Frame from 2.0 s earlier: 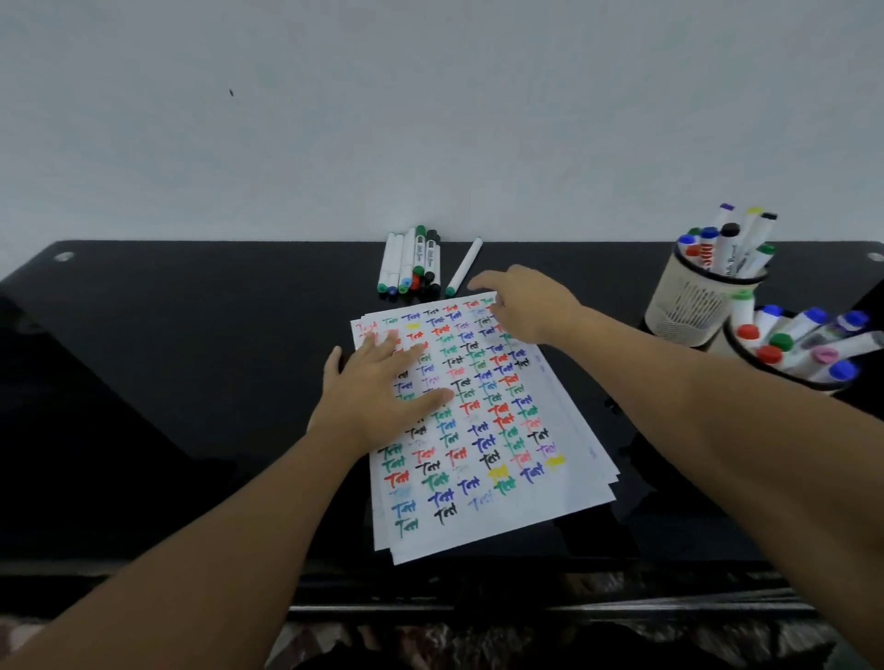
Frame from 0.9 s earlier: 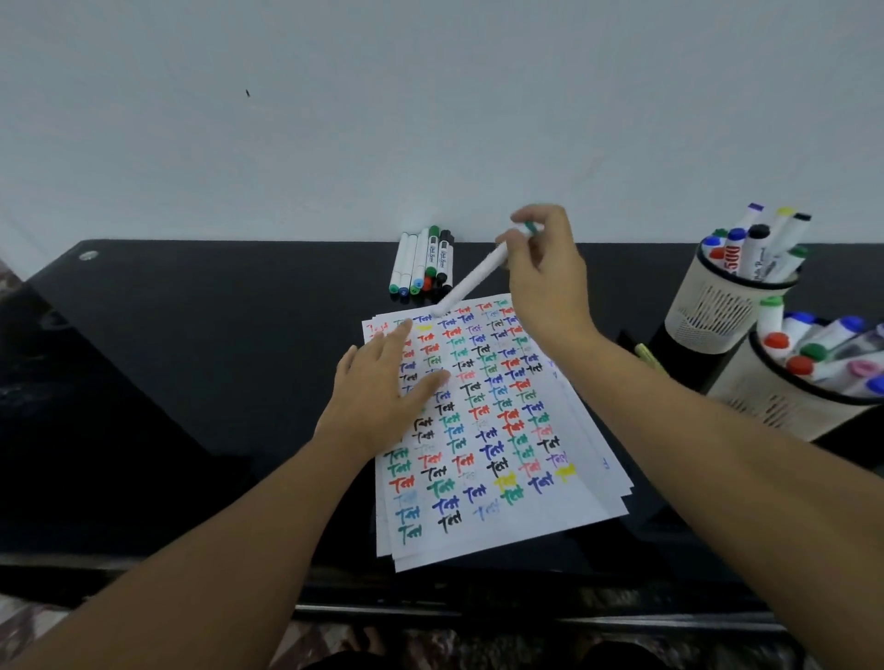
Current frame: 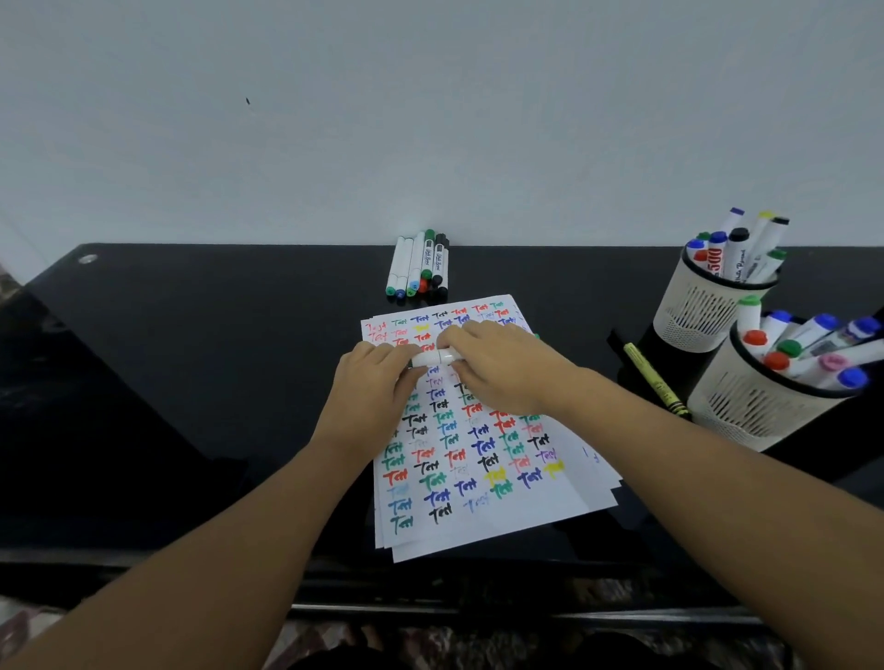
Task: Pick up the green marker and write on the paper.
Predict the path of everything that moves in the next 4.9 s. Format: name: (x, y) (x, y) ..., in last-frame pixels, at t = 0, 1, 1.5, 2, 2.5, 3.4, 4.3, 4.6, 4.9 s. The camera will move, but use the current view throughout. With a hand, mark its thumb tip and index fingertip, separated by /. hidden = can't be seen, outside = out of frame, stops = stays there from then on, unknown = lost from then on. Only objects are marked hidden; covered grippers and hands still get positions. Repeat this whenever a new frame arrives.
white marker with green end: (450, 356) (503, 318) (596, 373) (598, 370) (597, 370) (602, 371) (602, 370) (589, 390) (531, 356)
left hand: (421, 367)/(417, 348) (432, 374)/(422, 331) (430, 373)/(422, 352) (430, 373)/(422, 349) (430, 374)/(422, 352) (429, 373)/(421, 352) (423, 377)/(421, 355) (416, 370)/(416, 349) (415, 364)/(418, 343)
right hand: (451, 360)/(444, 349) (507, 346)/(507, 319) (550, 368)/(555, 366) (555, 367)/(557, 373) (554, 367)/(555, 372) (564, 370)/(566, 373) (565, 369)/(567, 372) (563, 380)/(551, 351) (537, 344)/(509, 315)

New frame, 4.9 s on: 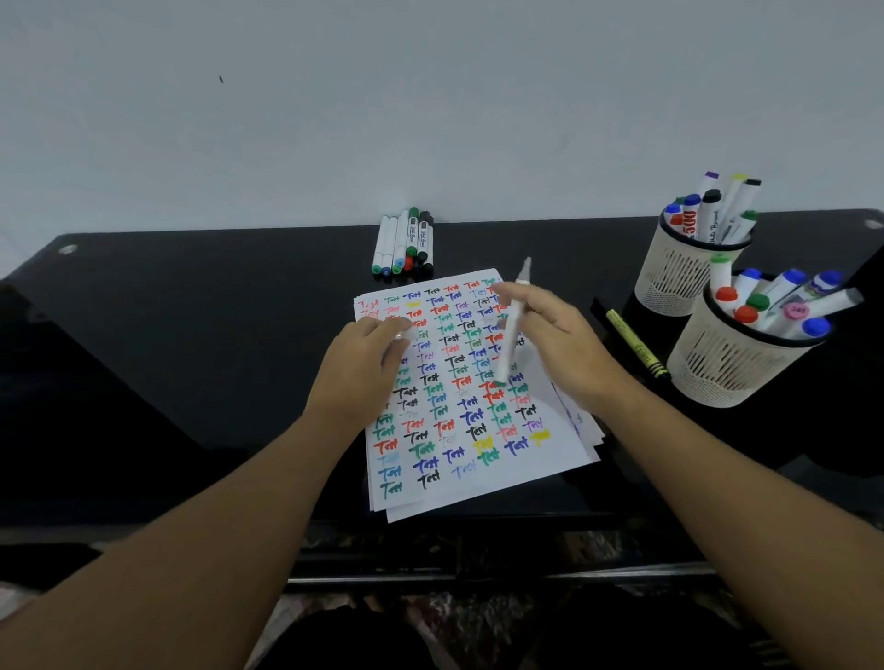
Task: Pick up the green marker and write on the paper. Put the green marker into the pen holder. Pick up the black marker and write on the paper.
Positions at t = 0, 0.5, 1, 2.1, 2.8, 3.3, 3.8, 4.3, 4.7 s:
white marker with green end: (514, 323) (474, 329) (448, 338) (568, 293) (559, 306) stops
white marker cap: (406, 333) (404, 336) (417, 342) (549, 279) (558, 302) stops
black whiteboard marker: (423, 238) (423, 238) (423, 238) (423, 238) (423, 238) (423, 231) (435, 232) (436, 307) (435, 326)
black marker cap: hidden hidden hidden hidden hidden hidden (446, 233) (392, 320) (412, 332)
left hand: (402, 337)/(405, 317) (404, 341)/(406, 322) (414, 347)/(409, 305) (423, 354)/(401, 327) (422, 347)/(397, 320) (420, 346)/(398, 319) (419, 345)/(399, 318) (396, 328)/(374, 285) (408, 344)/(403, 325)
right hand: (520, 311)/(491, 284) (472, 334)/(462, 321) (442, 340)/(433, 308) (562, 305)/(569, 290) (461, 274)/(456, 263) (415, 264)/(415, 244) (435, 229)/(442, 230) (483, 286)/(478, 298) (428, 330)/(424, 317)

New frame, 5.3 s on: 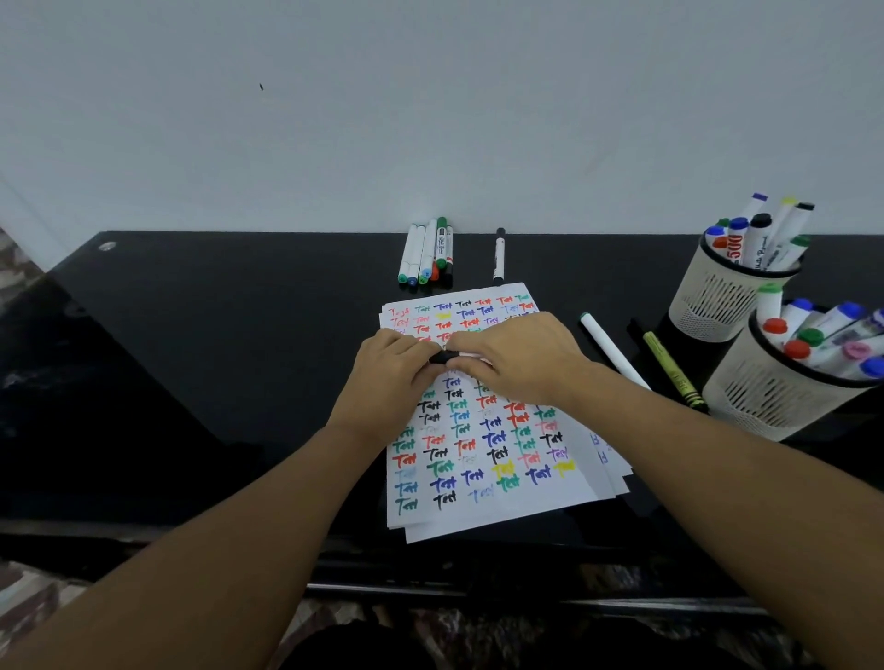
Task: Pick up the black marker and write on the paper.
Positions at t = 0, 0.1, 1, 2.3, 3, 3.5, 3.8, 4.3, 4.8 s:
black whiteboard marker: (467, 356) (464, 347) (600, 329) (600, 363) (606, 360) (608, 362) (611, 361) (591, 354) (520, 372)
black marker cap: (442, 356) (436, 351) (423, 357) (430, 358) (431, 358) (432, 359) (432, 362) (424, 355) (439, 357)
left hand: (439, 363)/(435, 350) (435, 358)/(430, 343) (463, 408)/(454, 361) (463, 406)/(450, 357) (463, 406)/(449, 357) (462, 407)/(449, 358) (446, 382)/(429, 321) (425, 359)/(417, 339) (436, 364)/(438, 345)
right hand: (447, 353)/(448, 341) (452, 349)/(445, 325) (565, 333)/(552, 348) (562, 361)/(561, 372) (570, 357)/(566, 370) (571, 359)/(572, 385) (577, 355)/(576, 366) (579, 363)/(570, 323) (524, 376)/(518, 364)

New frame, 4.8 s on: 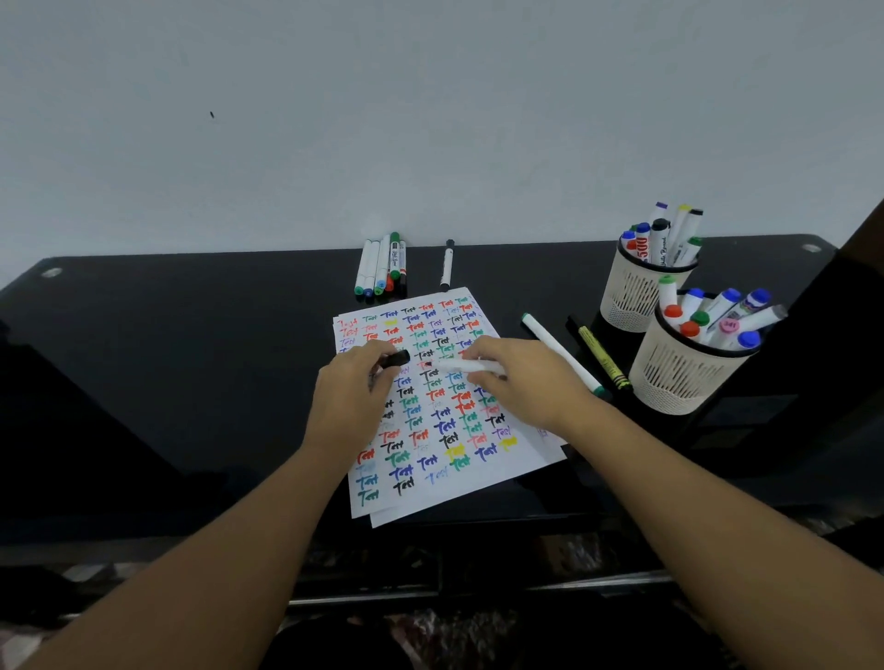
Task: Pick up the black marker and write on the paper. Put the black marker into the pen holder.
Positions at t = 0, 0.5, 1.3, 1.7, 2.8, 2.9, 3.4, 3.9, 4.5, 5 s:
black whiteboard marker: (467, 366) (448, 368) (448, 366) (476, 359) (538, 271) (551, 261) (715, 186) (677, 227) (655, 224) (636, 221)
black marker cap: (395, 359) (409, 369) (425, 359) (462, 344) (531, 319) (534, 304) (676, 233) hidden hidden hidden
left hand: (392, 366)/(393, 348) (405, 376)/(411, 364) (419, 385)/(398, 335) (428, 382)/(398, 350) (427, 381)/(401, 351) (428, 381)/(400, 351) (428, 383)/(400, 352) (429, 383)/(399, 352) (426, 382)/(402, 354) (406, 373)/(388, 339)
right hand: (473, 371)/(467, 360) (451, 371)/(444, 364) (435, 365)/(415, 327) (459, 365)/(443, 337) (520, 275)/(527, 309) (528, 271)/(535, 278) (688, 187)/(706, 194) (673, 218)/(699, 224) (549, 216)/(551, 221) (471, 308)/(443, 286)

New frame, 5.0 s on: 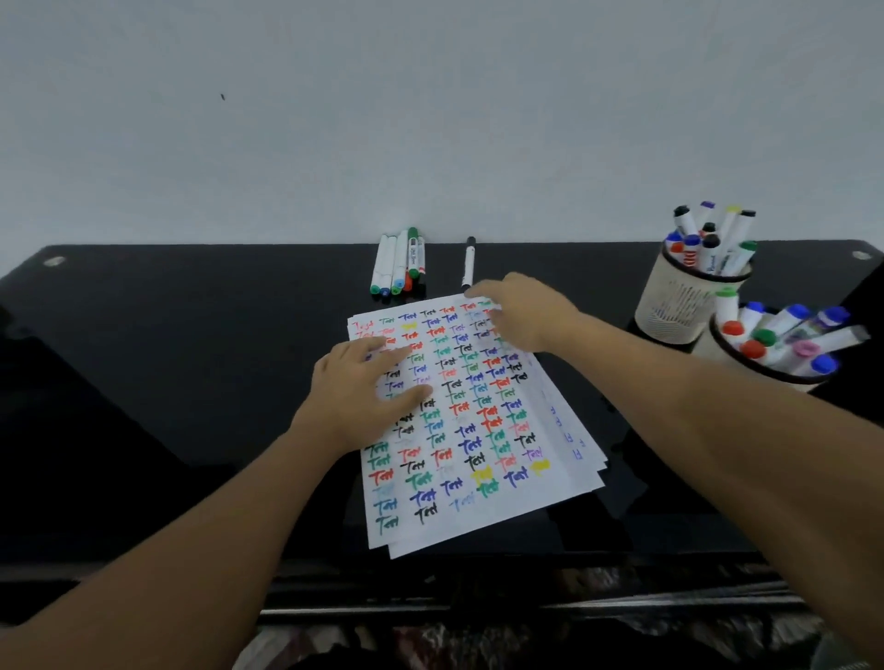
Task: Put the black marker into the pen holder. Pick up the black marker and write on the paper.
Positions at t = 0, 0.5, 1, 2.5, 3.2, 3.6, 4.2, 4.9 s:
black whiteboard marker: (468, 264) (473, 260) (430, 303) (521, 360) (578, 378) (581, 372) (590, 372) (589, 372)
black marker cap: (467, 287) (464, 288) (383, 308) (396, 369) (387, 360) stops
left hand: (426, 384)/(407, 344) (425, 382)/(408, 345) (405, 356)/(361, 295) (410, 378)/(393, 348) (437, 416)/(427, 369) stops
right hand: (496, 313)/(466, 289) (481, 289)/(459, 275) (460, 302)/(469, 296) (523, 339)/(491, 336) (540, 375)/(540, 382) (544, 370)/(542, 391) (549, 371)/(545, 383) (551, 369)/(547, 381)

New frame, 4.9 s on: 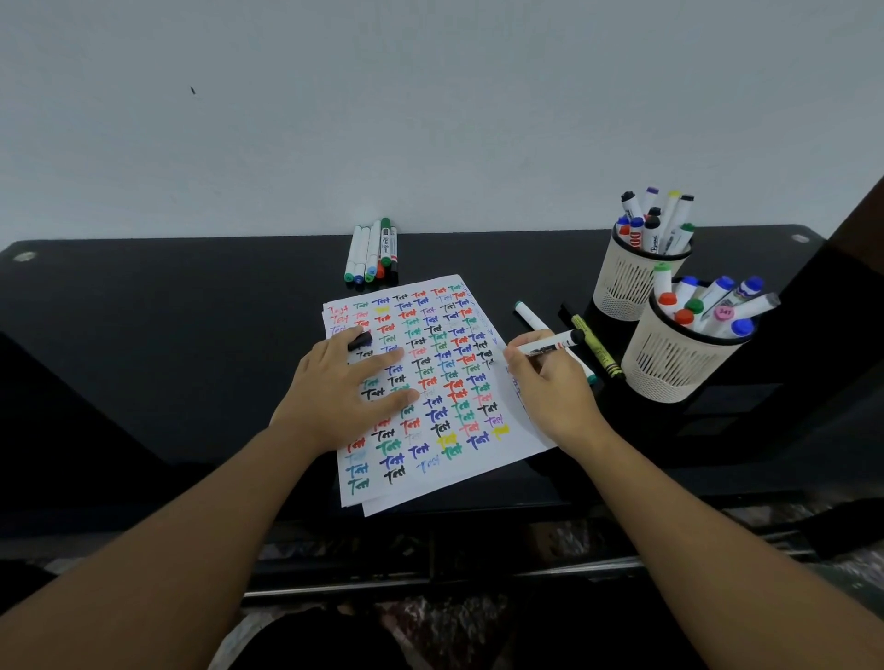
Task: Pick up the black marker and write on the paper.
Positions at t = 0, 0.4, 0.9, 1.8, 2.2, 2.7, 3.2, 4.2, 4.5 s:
black whiteboard marker: (546, 344) (544, 344) (552, 345) (481, 338) (457, 346) (441, 357) (448, 352) (465, 320) (475, 322)
black marker cap: (359, 340) (359, 340) (358, 342) (381, 342) (392, 347) (409, 358) (419, 344) (452, 296) hidden
left hand: (410, 389)/(397, 348) (410, 391)/(397, 349) (406, 381)/(388, 322) (378, 349)/(382, 332) (388, 356)/(392, 336) (405, 369)/(405, 338) (400, 359)/(398, 322) (425, 376)/(400, 340) (430, 375)/(401, 328)
right hand: (512, 344)/(508, 354) (513, 345)/(512, 352) (526, 338)/(521, 335) (473, 339)/(461, 326) (462, 347)/(448, 330) (434, 353)/(427, 337) (444, 359)/(427, 334) (472, 334)/(434, 315) (468, 321)/(480, 306)

